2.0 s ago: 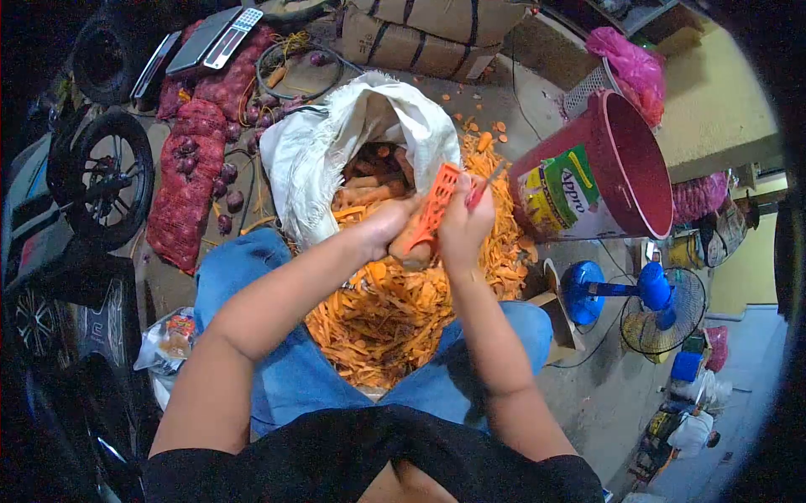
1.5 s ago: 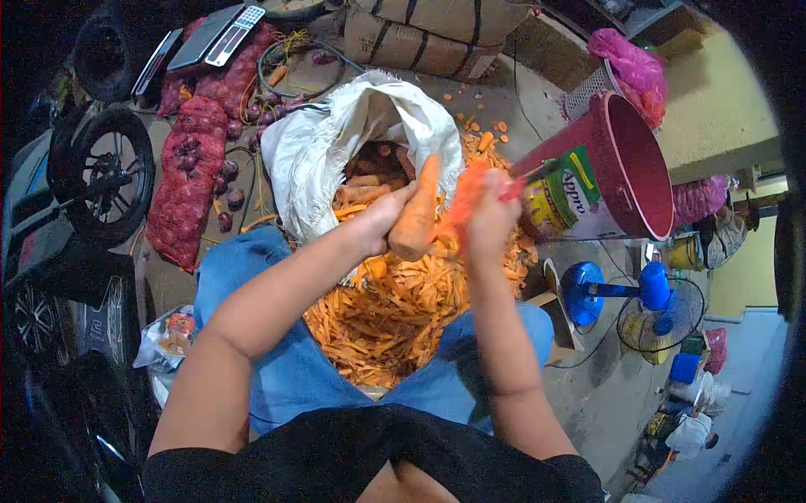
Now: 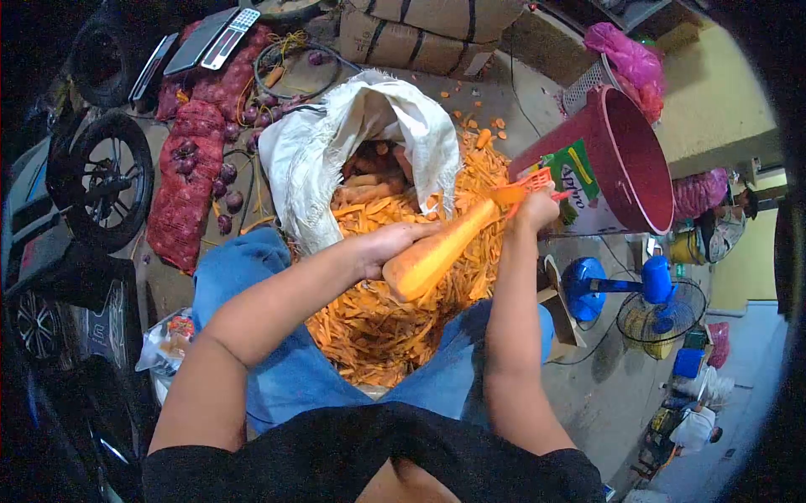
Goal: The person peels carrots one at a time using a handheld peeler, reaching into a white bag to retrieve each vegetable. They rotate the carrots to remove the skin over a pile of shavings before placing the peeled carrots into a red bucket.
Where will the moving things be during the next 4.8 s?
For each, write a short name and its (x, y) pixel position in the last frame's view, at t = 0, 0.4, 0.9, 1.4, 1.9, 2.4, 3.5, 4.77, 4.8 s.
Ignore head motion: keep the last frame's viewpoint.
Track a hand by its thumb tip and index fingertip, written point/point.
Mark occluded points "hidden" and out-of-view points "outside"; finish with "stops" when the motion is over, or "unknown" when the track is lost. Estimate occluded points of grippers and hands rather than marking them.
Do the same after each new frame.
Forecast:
large thick carrot: (437, 251) (418, 240) (431, 261) (407, 249) (415, 227) (418, 232) (427, 246) (416, 239) (419, 244)
orange plastic peeler: (516, 191) (437, 206) (529, 191) (420, 216) (477, 187) (509, 179) (521, 178) (464, 173) (484, 169)
small red-handled knife: (558, 196) (483, 182) (562, 196) (475, 187) (533, 177) (554, 180) (561, 178) (498, 164) (518, 165)
left hand: (435, 223)/(449, 241) (427, 200)/(444, 217) (433, 231)/(448, 255) (416, 198)/(438, 214) (423, 205)/(440, 222) (424, 204)/(443, 224) (430, 219)/(446, 237) (424, 208)/(440, 220) (426, 213)/(441, 223)
right hand: (544, 177)/(532, 178) (472, 170)/(463, 180) (552, 182)/(540, 188) (454, 177)/(451, 179) (508, 165)/(500, 167) (533, 170)/(523, 172) (551, 166)/(544, 170) (490, 154)/(483, 157) (508, 156)/(501, 160)

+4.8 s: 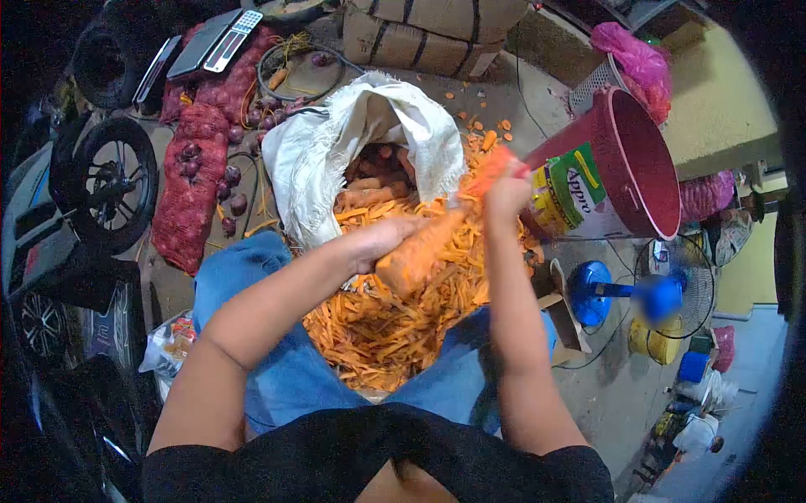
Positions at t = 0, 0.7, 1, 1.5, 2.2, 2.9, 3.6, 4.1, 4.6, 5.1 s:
large thick carrot: (419, 253) (433, 252) (405, 241) (413, 222) (415, 219) (413, 241) (411, 230) (427, 253) (403, 196) (399, 184)
orange plastic peeler: (487, 175) (523, 176) (419, 211) (465, 181) (449, 193) (537, 172) (511, 169) (507, 171) (462, 185) (448, 208)
small red-handled knife: (521, 171) (560, 177) (467, 184) (518, 169) (507, 174) (578, 178) (556, 165) (541, 167) (505, 161) (462, 176)
left hand: (426, 221)/(442, 232) (426, 220)/(443, 235) (410, 191)/(432, 201) (413, 199)/(430, 209) (409, 192)/(433, 207) (413, 214)/(426, 228) (412, 205)/(430, 222) (428, 222)/(440, 246) (421, 214)/(415, 195) (413, 198)/(405, 187)
right hand: (511, 162)/(504, 165) (543, 166)/(537, 170) (453, 172)/(450, 176) (500, 158)/(490, 163) (481, 160)/(470, 163) (559, 166)/(548, 167) (535, 153)/(524, 154) (529, 158)/(523, 164) (487, 155)/(482, 160) (452, 180)/(456, 182)

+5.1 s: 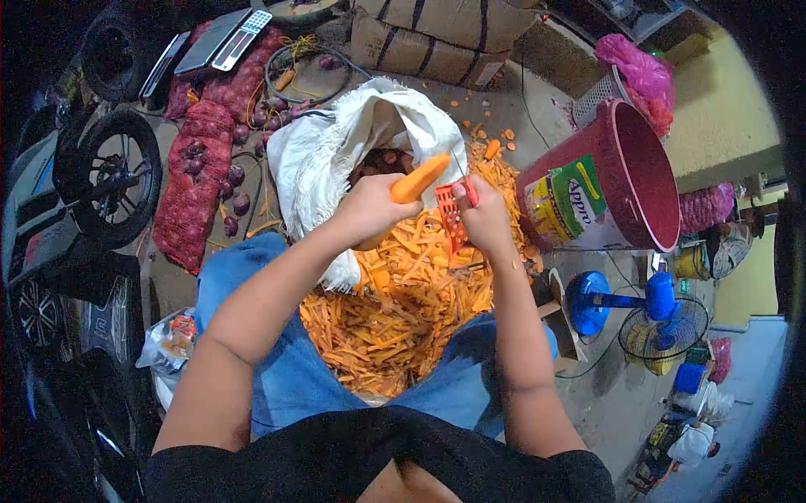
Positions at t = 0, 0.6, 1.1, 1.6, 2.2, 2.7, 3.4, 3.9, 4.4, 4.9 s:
large thick carrot: (405, 191) (418, 201) (416, 184) (424, 210) (419, 188) (429, 200) (391, 218) (409, 232) (648, 162) hidden
orange plastic peeler: (452, 216) (454, 238) (424, 248) (451, 216) (448, 235) (454, 236) (457, 237) (441, 272) (627, 223) (532, 202)
small red-handled knife: (467, 185) (459, 190) (453, 173) (481, 165) (452, 195) (467, 205) (491, 187) (443, 219) (611, 216) (572, 180)
left hand: (419, 205)/(411, 194) (416, 221)/(411, 205) (428, 182)/(434, 173) (418, 241)/(417, 217) (414, 214)/(412, 187) (422, 240)/(429, 211) (388, 220)/(393, 208) (403, 242)/(414, 219) (374, 169)/(372, 163) (383, 196)/(382, 195)
right hand: (458, 189)/(461, 191) (453, 208)/(451, 207) (436, 184)/(413, 177) (460, 175)/(455, 180) (452, 204)/(455, 197) (463, 208)/(462, 198) (462, 201)/(449, 203) (429, 248)/(428, 249) (641, 202)/(633, 187) (554, 171)/(544, 171)

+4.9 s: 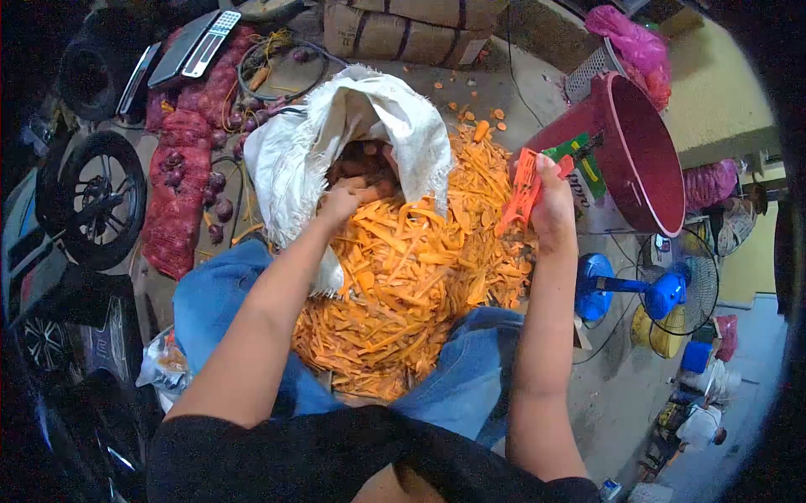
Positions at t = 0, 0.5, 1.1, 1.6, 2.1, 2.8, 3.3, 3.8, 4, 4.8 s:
slender carrot with dark spots: (366, 192) (374, 194) (373, 173) (379, 255) (359, 232) (366, 238) (360, 231) (375, 228) (384, 237) (395, 248)
orange plastic peeler: (520, 194) (521, 185) (522, 231) (478, 268) (616, 197) (554, 268) (609, 192) (443, 222) (418, 206) (404, 220)
small red-handled knife: (565, 166) (563, 158) (575, 203) (526, 225) (633, 175) (562, 248) (622, 164) (500, 183) (474, 178) (459, 187)
red plastic bucket with label: (607, 158) (607, 158) (607, 158) (607, 158) (608, 160) (625, 193) (609, 158) (604, 163) stops
left hand: (362, 192)/(361, 191) (366, 208)/(362, 194) (359, 162)/(350, 144) (376, 215)/(394, 229) (364, 200)/(373, 209) (370, 212)/(381, 221) (362, 203)/(374, 204) (369, 205)/(390, 215) (378, 215)/(403, 221) (389, 208)/(416, 220)
right hand: (544, 157)/(533, 156) (538, 151)/(532, 157) (547, 194)/(540, 199) (502, 218)/(492, 223) (622, 174)/(628, 176) (567, 250)/(574, 253) (619, 171)/(625, 177) (472, 174)/(459, 187) (433, 174)/(423, 189) (427, 180)/(429, 182)

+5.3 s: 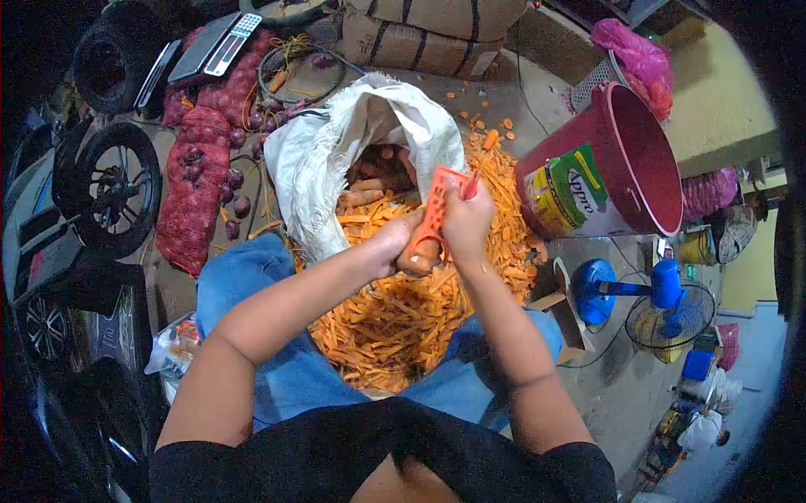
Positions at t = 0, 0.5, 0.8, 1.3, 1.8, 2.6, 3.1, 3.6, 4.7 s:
slender carrot with dark spots: (421, 249) (408, 249) (426, 244) (435, 254) (434, 253) (416, 234) (421, 242) (424, 241) (438, 261)
orange plastic peeler: (433, 213) (418, 218) (518, 179) (520, 176) (508, 173) (479, 181) (511, 175) (510, 177) (524, 178)
small red-handled knife: (472, 185) (455, 195) (556, 174) (555, 171) (541, 166) (530, 163) (557, 167) (549, 172) (556, 180)
left hand: (428, 215)/(446, 225) (412, 204)/(433, 213) (422, 222)/(438, 236) (426, 224)/(442, 237) (428, 226)/(443, 236) (416, 212)/(435, 226) (420, 221)/(437, 237) (420, 216)/(439, 231) (432, 227)/(446, 245)
right hand: (462, 174)/(462, 179) (443, 178)/(445, 184) (530, 160)/(530, 167) (532, 161)/(532, 172) (517, 156)/(517, 161) (498, 154)/(489, 161) (524, 160)/(520, 163) (525, 160)/(521, 167) (543, 163)/(534, 165)

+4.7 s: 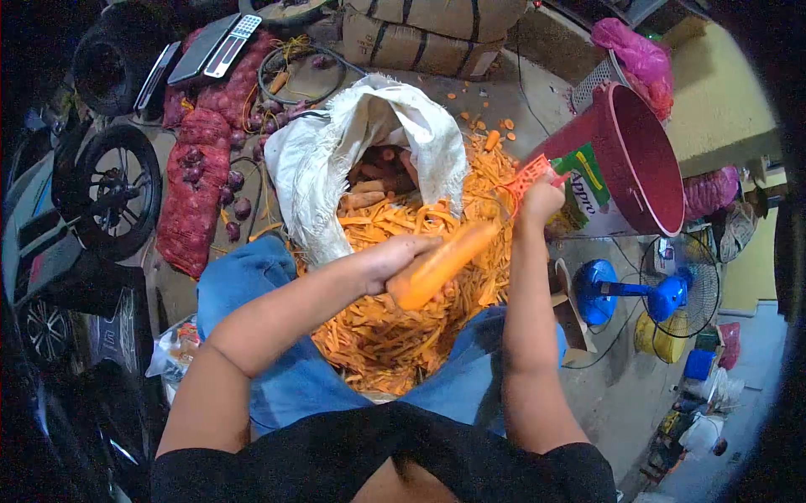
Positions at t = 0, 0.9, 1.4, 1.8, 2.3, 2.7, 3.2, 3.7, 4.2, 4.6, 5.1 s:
slender carrot with dark spots: (441, 264) (414, 255) (419, 245) (429, 247) (430, 242) (414, 232) (432, 260) (429, 249) (419, 236) (418, 224) (426, 240)
orange plastic peeler: (526, 180) (424, 218) (433, 211) (531, 177) (500, 179) (504, 176) (529, 177) (511, 173) (440, 200) (457, 192) (514, 171)
small red-handled knife: (559, 181) (458, 196) (489, 183) (571, 181) (541, 171) (553, 170) (568, 179) (547, 171) (485, 179) (514, 173) (560, 168)
left hand: (435, 229)/(449, 248) (423, 206)/(440, 219) (423, 205)/(442, 220) (426, 223)/(440, 240) (433, 222)/(449, 236) (418, 207)/(434, 220) (431, 229)/(444, 249) (426, 221)/(441, 246) (427, 205)/(444, 219) (418, 207)/(437, 223) (427, 217)/(444, 236)
right hand: (546, 164)/(537, 166) (459, 177)/(456, 181) (476, 170)/(468, 177) (557, 164)/(549, 166) (527, 161)/(522, 164) (529, 158)/(518, 163) (545, 163)/(540, 169) (531, 158)/(526, 163) (482, 164)/(476, 172) (491, 161)/(483, 166) (537, 157)/(527, 160)

